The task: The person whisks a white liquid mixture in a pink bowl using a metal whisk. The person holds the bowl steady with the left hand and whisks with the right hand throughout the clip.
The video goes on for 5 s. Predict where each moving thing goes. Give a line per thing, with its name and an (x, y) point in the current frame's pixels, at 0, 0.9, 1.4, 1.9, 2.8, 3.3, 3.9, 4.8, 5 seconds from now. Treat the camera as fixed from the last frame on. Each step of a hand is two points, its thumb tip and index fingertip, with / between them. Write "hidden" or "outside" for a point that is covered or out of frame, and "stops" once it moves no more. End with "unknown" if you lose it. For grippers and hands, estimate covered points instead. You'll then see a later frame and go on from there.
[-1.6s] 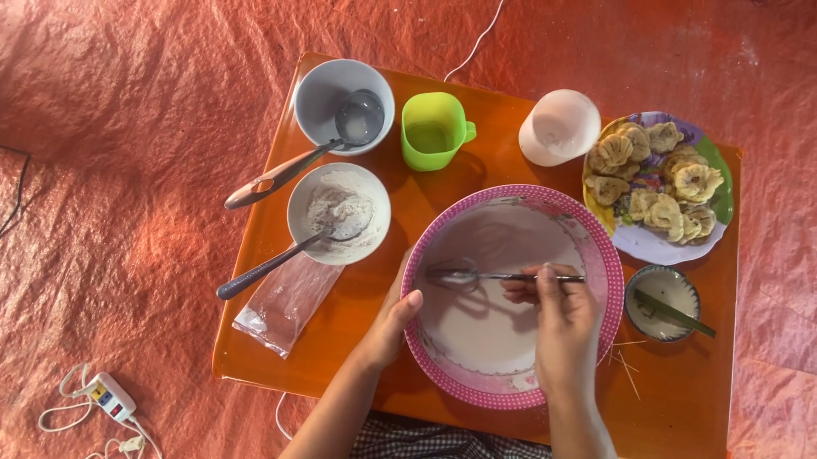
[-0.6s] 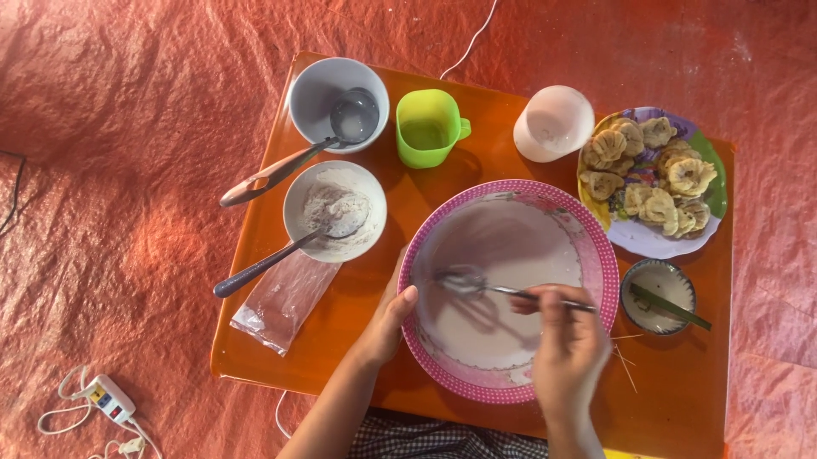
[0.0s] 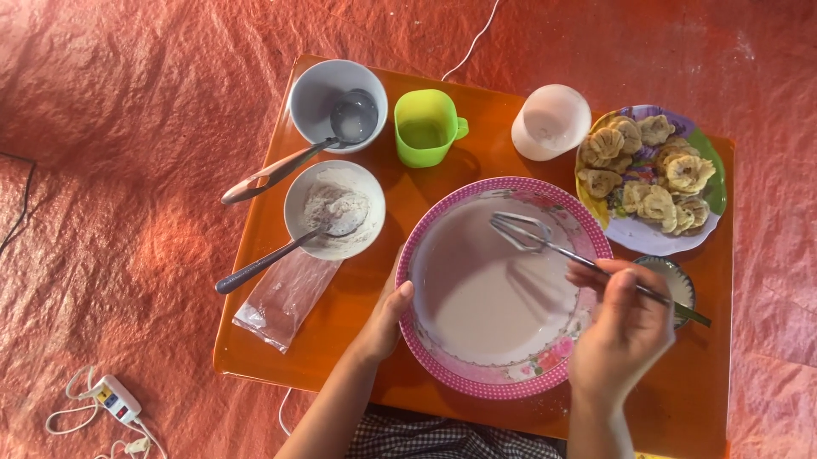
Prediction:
pink floral mixing bowl: (504, 288) (504, 283) (494, 286) (492, 292) (494, 292) (501, 281) (507, 315) (527, 311) (540, 322)
metal whisk: (577, 259) (610, 303) (536, 275) (470, 266) (491, 277) (536, 298) (635, 370) (646, 313) (663, 318)
left hand: (412, 283)/(434, 236) (415, 278)/(437, 233) (400, 277)/(428, 233) (401, 275)/(422, 225) (404, 274)/(420, 225) (415, 261)/(432, 227) (385, 308)/(415, 283) (419, 281)/(449, 274) (430, 321)/(454, 299)
right hand: (623, 274)/(610, 269) (631, 317)/(620, 308) (522, 277)/(522, 269) (469, 273)/(481, 267) (488, 288)/(501, 283) (549, 287)/(537, 293) (662, 389)/(633, 359) (694, 299)/(654, 311) (706, 298)/(667, 314)

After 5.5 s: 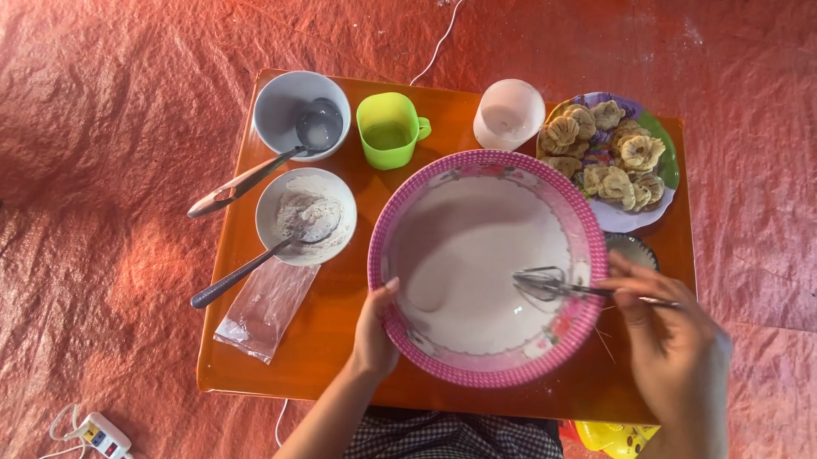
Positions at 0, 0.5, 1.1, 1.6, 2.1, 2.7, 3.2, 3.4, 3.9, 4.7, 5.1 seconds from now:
pink floral mixing bowl: (488, 268) (469, 272) (467, 271) (465, 270) (467, 270) (468, 270) (468, 270) (468, 271) (476, 261) (499, 346) (490, 285)
metal whisk: (594, 292) (575, 296) (484, 308) (473, 316) (468, 287) (459, 275) (448, 280) (459, 276) (569, 280) (634, 364) (595, 260)
left hand: (396, 284)/(418, 259) (386, 274)/(399, 234) (374, 278)/(394, 233) (372, 279)/(393, 232) (374, 278)/(395, 232) (374, 278)/(394, 229) (376, 277)/(394, 230) (374, 278)/(396, 229) (389, 259)/(399, 223) (396, 391)/(389, 343) (413, 290)/(396, 237)
right hand: (619, 296)/(608, 288) (606, 305)/(585, 300) (496, 316)/(485, 314) (482, 327)/(474, 324) (476, 300)/(472, 293) (472, 281)/(461, 281) (457, 289)/(448, 284) (473, 283)/(464, 278) (600, 278)/(577, 282) (690, 395)/(656, 370) (646, 248)/(611, 254)

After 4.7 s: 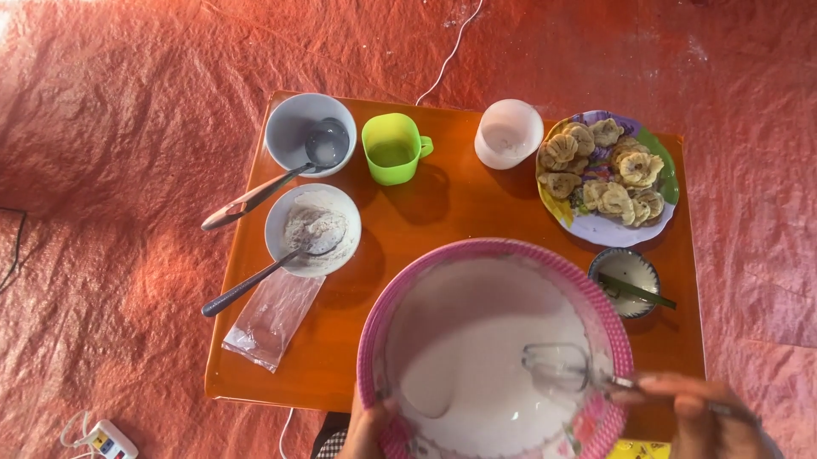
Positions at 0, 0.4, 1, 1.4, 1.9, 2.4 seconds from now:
pink floral mixing bowl: (495, 363) (482, 303) (480, 291) (477, 299) stops
metal whisk: (628, 384) (588, 279) (589, 300) (528, 281) (482, 264) (485, 264)
left hand: (394, 406)/(389, 358) (404, 307)/(392, 255) (395, 305)/(409, 255) (387, 289)/(414, 249) stops
right hand: (684, 417)/(650, 390) (637, 268)/(604, 273) (634, 299)/(597, 292) (569, 295)/(544, 284) (502, 274)/(490, 262) (507, 275)/(495, 262)

